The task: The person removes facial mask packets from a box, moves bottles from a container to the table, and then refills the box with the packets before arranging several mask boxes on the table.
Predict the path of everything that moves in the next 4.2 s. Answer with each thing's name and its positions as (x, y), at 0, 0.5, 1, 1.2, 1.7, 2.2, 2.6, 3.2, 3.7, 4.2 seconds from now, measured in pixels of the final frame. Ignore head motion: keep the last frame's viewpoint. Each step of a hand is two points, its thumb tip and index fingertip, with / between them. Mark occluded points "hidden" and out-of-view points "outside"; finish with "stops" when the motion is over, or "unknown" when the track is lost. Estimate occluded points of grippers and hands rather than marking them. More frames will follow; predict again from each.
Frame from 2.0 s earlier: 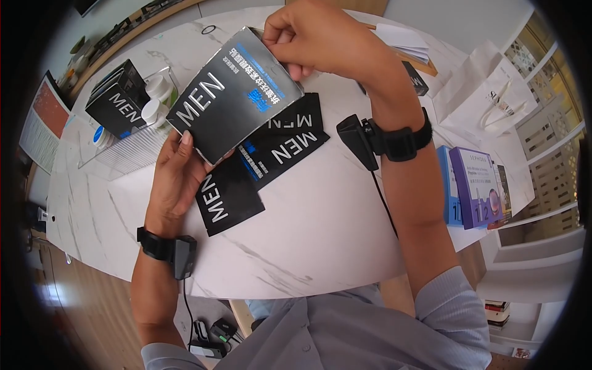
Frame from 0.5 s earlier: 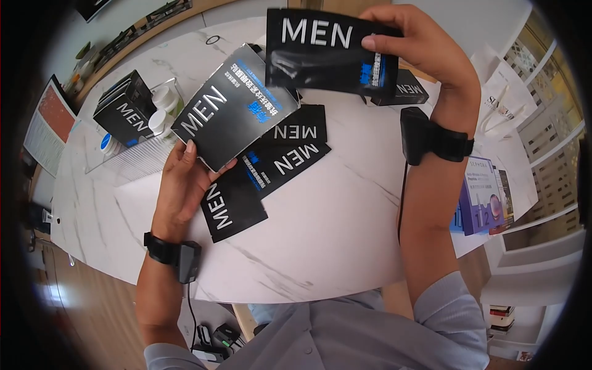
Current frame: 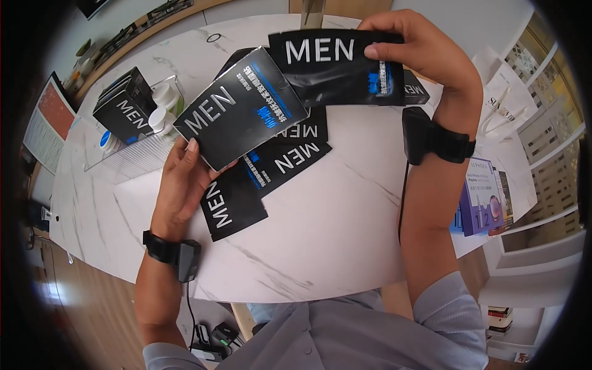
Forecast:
black MEN mask box: (240, 109) (240, 109) (236, 106) (237, 106) (237, 104) (239, 105) (232, 99) (235, 105) (241, 108) (244, 113)
black MEN mask packet: (338, 68) (337, 77) (298, 65) (287, 69) (275, 61) hidden hidden hidden hidden hidden
black MEN mask packet: (300, 127) (300, 127) (300, 127) (300, 127) (300, 127) (300, 127) (291, 124) (334, 45) (341, 76) (345, 83)
right hand: (368, 54)/(358, 44) (362, 64)/(357, 57) (322, 48)/(333, 40) (320, 55)/(324, 50) (277, 61)/(285, 63) (285, 61)/(289, 67) (295, 120)/(299, 95) (341, 33)/(339, 28) (352, 50)/(348, 47) (355, 59)/(351, 57)

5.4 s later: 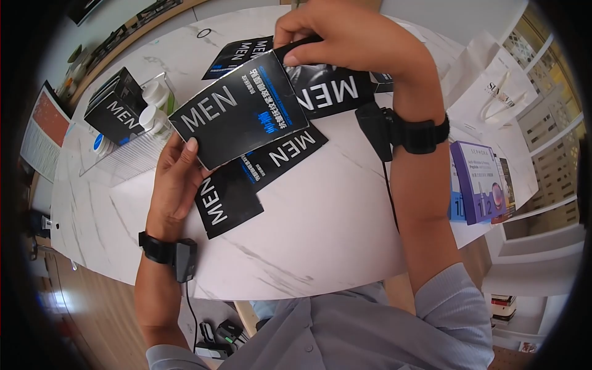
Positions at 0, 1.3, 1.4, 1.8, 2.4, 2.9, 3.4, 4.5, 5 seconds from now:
black MEN mask box: (240, 110) (219, 99) (221, 101) (221, 100) (217, 95) (207, 90) (182, 84) (220, 101) (232, 112)
black MEN mask packet: (316, 85) (255, 63) hidden hidden hidden hidden hidden hidden hidden
black MEN mask packet: (279, 151) (279, 151) (279, 151) (279, 151) (279, 151) (276, 147) (280, 143) (353, 64) (345, 88)
left hand: (190, 137)/(203, 121) (184, 134)/(198, 124) (182, 134)/(196, 125) (182, 135)/(198, 125) (177, 132)/(196, 125) (163, 139)/(186, 124) (156, 140)/(177, 118) (175, 137)/(194, 126) (185, 140)/(202, 127)
right hand: (297, 59)/(300, 50) (269, 75)/(269, 76) (281, 89)/(275, 84) (290, 117)/(283, 107) (273, 76)/(288, 82) (283, 139)/(270, 109) (293, 149)/(289, 115) (381, 66)/(370, 17) (375, 78)/(347, 48)

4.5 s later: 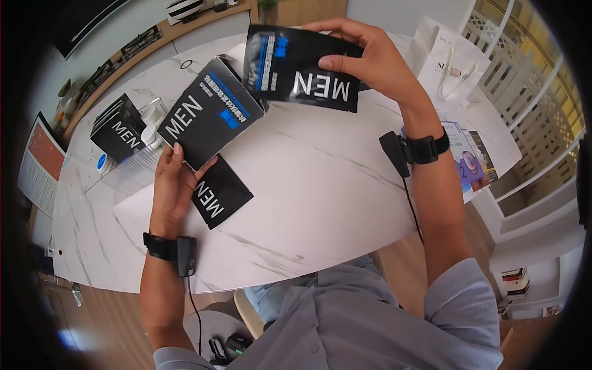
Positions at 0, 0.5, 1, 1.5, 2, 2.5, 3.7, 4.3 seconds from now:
black MEN mask box: (210, 113) (220, 121) (250, 140) (248, 138) (216, 113) (150, 109) (189, 102) (217, 116)
black MEN mask packet: (303, 68) (302, 88) (316, 122) (304, 105) hidden hidden hidden hidden
black MEN mask packet: (218, 191) (218, 191) (218, 191) (218, 191) (218, 191) (214, 190) (270, 39) (271, 78)
left hand: (176, 143)/(191, 135) (185, 145)/(196, 136) (209, 156)/(216, 140) (208, 155)/(215, 141) (175, 148)/(189, 134) (131, 147)/(145, 123) (152, 141)/(162, 126) (174, 143)/(183, 127)
right hand: (321, 65)/(308, 32) (320, 75)/(297, 58) (303, 106)/(298, 83) (299, 115)/(297, 110) (270, 84)/(268, 73) (209, 174)/(198, 152) (294, 35)/(300, 18) (260, 67)/(269, 39)

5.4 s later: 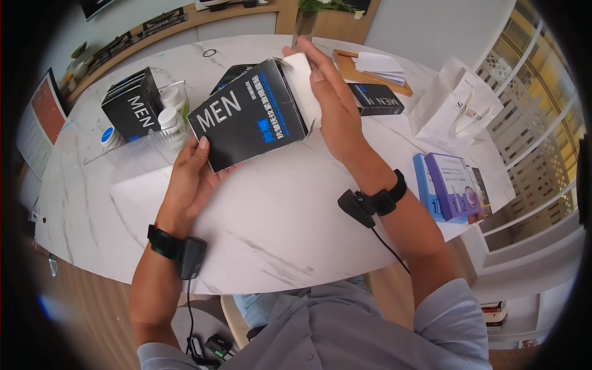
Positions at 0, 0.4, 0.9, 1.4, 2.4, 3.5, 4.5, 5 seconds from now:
black MEN mask box: (250, 115) (248, 115) (238, 122) (223, 95) (110, 101) (127, 120) (121, 129) (121, 129)
black MEN mask box: (376, 99) (376, 99) (376, 99) (376, 99) (376, 99) (376, 99) (381, 101) (304, 113)
left hand: (205, 135)/(221, 129) (206, 135)/(221, 127) (210, 136)/(222, 125) (188, 127)/(185, 92) (86, 86)/(94, 62) (110, 137)/(107, 96) (143, 140)/(146, 133) (150, 147)/(152, 151)
right hand: (311, 77)/(297, 46) (298, 83)/(287, 51) (271, 109)/(278, 62) (286, 84)/(285, 29) (130, 102)/(129, 40) (137, 111)/(134, 80) (360, 98)/(363, 91) (303, 94)/(287, 92)

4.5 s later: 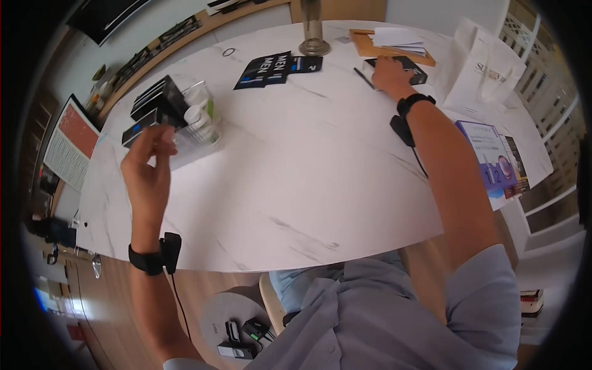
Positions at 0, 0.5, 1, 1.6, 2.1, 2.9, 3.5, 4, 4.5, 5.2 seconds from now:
black MEN mask box: (398, 71) (308, 87) (259, 168) (273, 114) (266, 136) (276, 112) (275, 112) (274, 112) (266, 110) (273, 114)
black MEN mask packet: (253, 73) (253, 73) (253, 73) (253, 73) (252, 75) (349, 21) (359, 54) (326, 80) (306, 80) (318, 96)
left hand: (167, 136)/(170, 130) (174, 141)/(178, 145) (220, 142)/(238, 145) (243, 136)/(248, 120) (237, 144)/(233, 116) (247, 140)/(230, 110) (247, 142)/(229, 108) (248, 141)/(228, 107) (242, 140)/(226, 113) (243, 143)/(247, 129)
right hand: (379, 72)/(381, 65) (311, 73)/(295, 74) (282, 144)/(270, 154) (312, 48)/(298, 44) (258, 76)/(263, 55) (362, 27)/(365, 24) (379, 57)/(380, 50) (347, 82)/(343, 75) (320, 54)/(312, 49) (278, 84)/(289, 66)

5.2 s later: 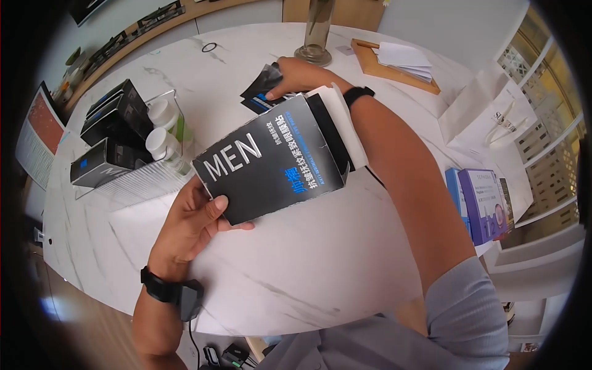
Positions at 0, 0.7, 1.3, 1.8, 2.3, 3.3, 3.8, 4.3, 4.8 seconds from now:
black MEN mask box: (270, 159) (264, 157) (264, 158) (263, 159) (259, 153) (256, 147) (266, 163) (263, 159) (272, 169)
black MEN mask packet: (328, 134) (315, 117) hidden hidden hidden hidden hidden hidden hidden
black MEN mask packet: (268, 90) (407, 92) (379, 139) (379, 142) (380, 143) hidden hidden hidden hidden
black MEN mask packet: (310, 91) (310, 91) (310, 91) (310, 91) (310, 91) (310, 91) (329, 133) (408, 113) (381, 180)
left hand: (226, 196)/(230, 169) (226, 197)/(225, 168) (224, 198)/(222, 165) (223, 196)/(223, 166) (221, 193)/(220, 165) (219, 189)/(219, 163) (225, 195)/(227, 170) stops
right hand: (268, 99)/(282, 76) (405, 83)/(418, 71) (376, 130)/(388, 101) (363, 133)/(375, 94) (367, 137)/(378, 101) (338, 86)/(331, 86) (311, 123)/(312, 103) (426, 96)/(421, 75) (361, 146)/(357, 115)

